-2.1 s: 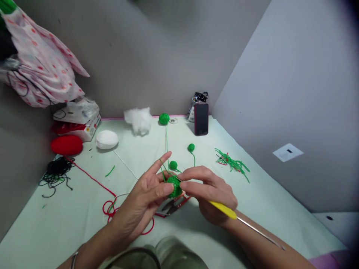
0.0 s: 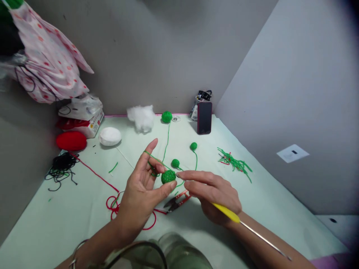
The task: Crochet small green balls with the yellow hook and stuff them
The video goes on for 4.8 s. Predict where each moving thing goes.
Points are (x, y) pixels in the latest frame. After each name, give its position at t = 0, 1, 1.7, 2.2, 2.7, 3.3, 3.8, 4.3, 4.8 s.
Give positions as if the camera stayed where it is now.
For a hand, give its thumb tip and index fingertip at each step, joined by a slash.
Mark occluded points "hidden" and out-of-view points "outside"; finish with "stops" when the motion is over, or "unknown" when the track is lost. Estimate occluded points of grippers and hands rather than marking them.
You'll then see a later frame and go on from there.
yellow crochet hook: (227, 213) (215, 162) (216, 166) (207, 160) (207, 199) (216, 173) (199, 203) (204, 167) (207, 162)
green crocheted ball: (168, 177) (172, 180) (179, 179) (178, 178) (176, 186) (174, 180) (172, 188) (174, 182) (172, 182)
left hand: (178, 178)/(155, 140) (173, 168)/(174, 152) (177, 171)/(175, 150) (177, 173)/(173, 151) (177, 174)/(177, 157) (179, 178)/(175, 151) (174, 171)/(175, 157) (178, 172)/(170, 152) (176, 172)/(170, 152)
right hand: (192, 189)/(181, 187) (195, 167)/(188, 167) (192, 168)/(186, 168) (192, 163)/(185, 163) (186, 181)/(173, 176) (190, 170)/(184, 171) (182, 182)/(169, 180) (182, 171)/(175, 171) (188, 165)/(181, 168)

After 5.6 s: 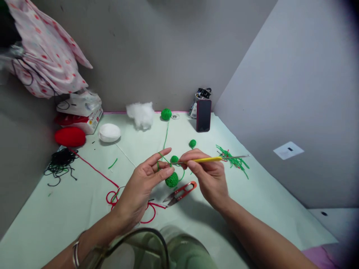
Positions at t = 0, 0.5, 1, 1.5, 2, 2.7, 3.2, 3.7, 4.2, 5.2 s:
yellow crochet hook: (207, 159) (204, 166) (186, 201) (202, 171) (207, 165) (210, 151) (198, 151) (198, 151) (209, 171) (209, 165)
green crocheted ball: (172, 179) (177, 183) (171, 186) (174, 181) (171, 179) (178, 166) (176, 172) (176, 174) (174, 181) (168, 181)
left hand: (176, 165)/(171, 148) (181, 170)/(178, 154) (178, 166)/(174, 151) (176, 165)/(168, 147) (176, 166)/(170, 147) (172, 161)/(170, 158) (134, 137)/(130, 141) (75, 118)/(123, 142) (177, 165)/(171, 144) (176, 166)/(171, 148)
right hand: (187, 160)/(180, 161) (180, 165)/(175, 166) (179, 176)/(167, 173) (179, 168)/(171, 166) (185, 165)/(177, 164) (195, 153)/(190, 156) (188, 154)/(182, 159) (188, 153)/(182, 158) (185, 168)/(178, 165) (185, 165)/(177, 164)

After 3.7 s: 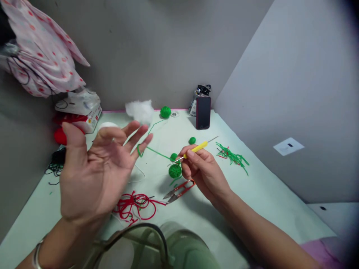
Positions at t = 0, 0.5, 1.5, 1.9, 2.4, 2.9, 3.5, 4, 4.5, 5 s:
yellow crochet hook: (197, 148) (208, 167) (208, 161) (215, 155) (207, 158) (205, 182) (204, 156) (207, 163) (207, 158) (210, 156)
green crocheted ball: (175, 171) (174, 178) (167, 178) (167, 176) (166, 180) (171, 184) (169, 183) (166, 179) (164, 179) (162, 176)
left hand: (72, 115)/(121, 139) (176, 162)/(170, 141) (175, 163)/(171, 145) (176, 162)/(175, 148) (175, 162)/(173, 149) (177, 164)/(179, 152) (178, 165)/(176, 150) (176, 161)/(176, 151) (177, 164)/(177, 157) (174, 162)/(175, 154)
right hand: (187, 149)/(182, 155) (184, 165)/(177, 162) (184, 161)/(176, 161) (193, 157)/(186, 157) (184, 161)/(176, 159) (182, 171)/(171, 168) (183, 158)/(175, 159) (184, 161)/(177, 160) (186, 158)/(180, 160) (186, 159)/(180, 158)

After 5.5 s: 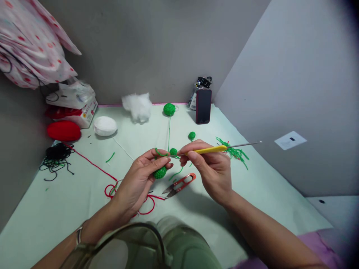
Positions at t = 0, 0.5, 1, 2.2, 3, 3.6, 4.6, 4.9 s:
yellow crochet hook: (211, 149) (210, 151) (208, 151) (207, 178) (209, 162) (205, 150) (205, 158) (202, 149)
green crocheted ball: (159, 171) (160, 172) (161, 173) (163, 177) (165, 183) (163, 180) (164, 177) (161, 177)
left hand: (172, 155)/(169, 155) (172, 157)/(171, 156) (175, 158)/(172, 157) (177, 159)/(173, 144) (178, 161)/(175, 143) (179, 161)/(175, 142) (180, 162)/(181, 150) (174, 156)/(176, 147)
right hand: (187, 152)/(180, 153) (186, 153)/(180, 154) (185, 153)/(179, 155) (184, 162)/(174, 158) (184, 161)/(175, 158) (182, 153)/(175, 155) (181, 159)/(172, 156) (182, 151)/(176, 151)

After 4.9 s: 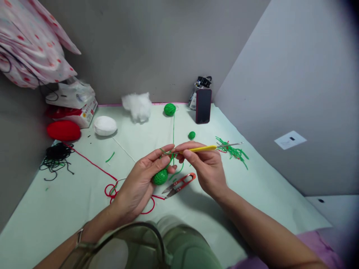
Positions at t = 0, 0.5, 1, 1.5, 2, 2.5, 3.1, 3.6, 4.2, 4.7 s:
yellow crochet hook: (202, 149) (175, 169) (147, 180) (156, 187) (160, 171) (178, 149) (179, 158) (181, 153) (188, 148) (196, 145)
green crocheted ball: (160, 176) (155, 164) (135, 162) (152, 169) (147, 166) (160, 168) (150, 164) (162, 174) (162, 171) (162, 168)
orange thread snips: (179, 185) (179, 185) (179, 172) (170, 162) (168, 179) (175, 180) stops
left hand: (173, 156)/(175, 147) (160, 148)/(160, 137) (141, 144)/(141, 132) (157, 152)/(158, 142) (155, 145)/(154, 137) (169, 155)/(163, 152) (168, 157)/(167, 154) (166, 163)/(165, 168) (170, 169)/(165, 177) (166, 159)/(176, 161)
right hand: (182, 150)/(176, 151) (174, 170)/(167, 166) (177, 169)/(172, 175) (164, 167)/(163, 160) (167, 176)/(166, 172) (175, 150)/(174, 160) (165, 166)/(176, 171) (174, 162)/(173, 161) (177, 148)/(188, 159) (187, 136)/(194, 147)

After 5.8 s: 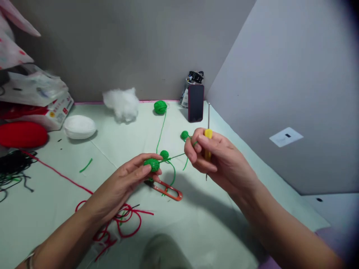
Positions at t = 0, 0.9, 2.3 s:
yellow crochet hook: (208, 142) (194, 133) (199, 172)
green crocheted ball: (151, 165) (170, 144) (170, 144)
small green crocheted ball: (185, 135) (185, 138) (178, 146)
left hand: (153, 164)/(160, 158) (149, 162)/(151, 159) (143, 153)/(144, 149)
right hand: (197, 134)/(204, 151) (182, 132)/(186, 141) (184, 184)/(171, 172)

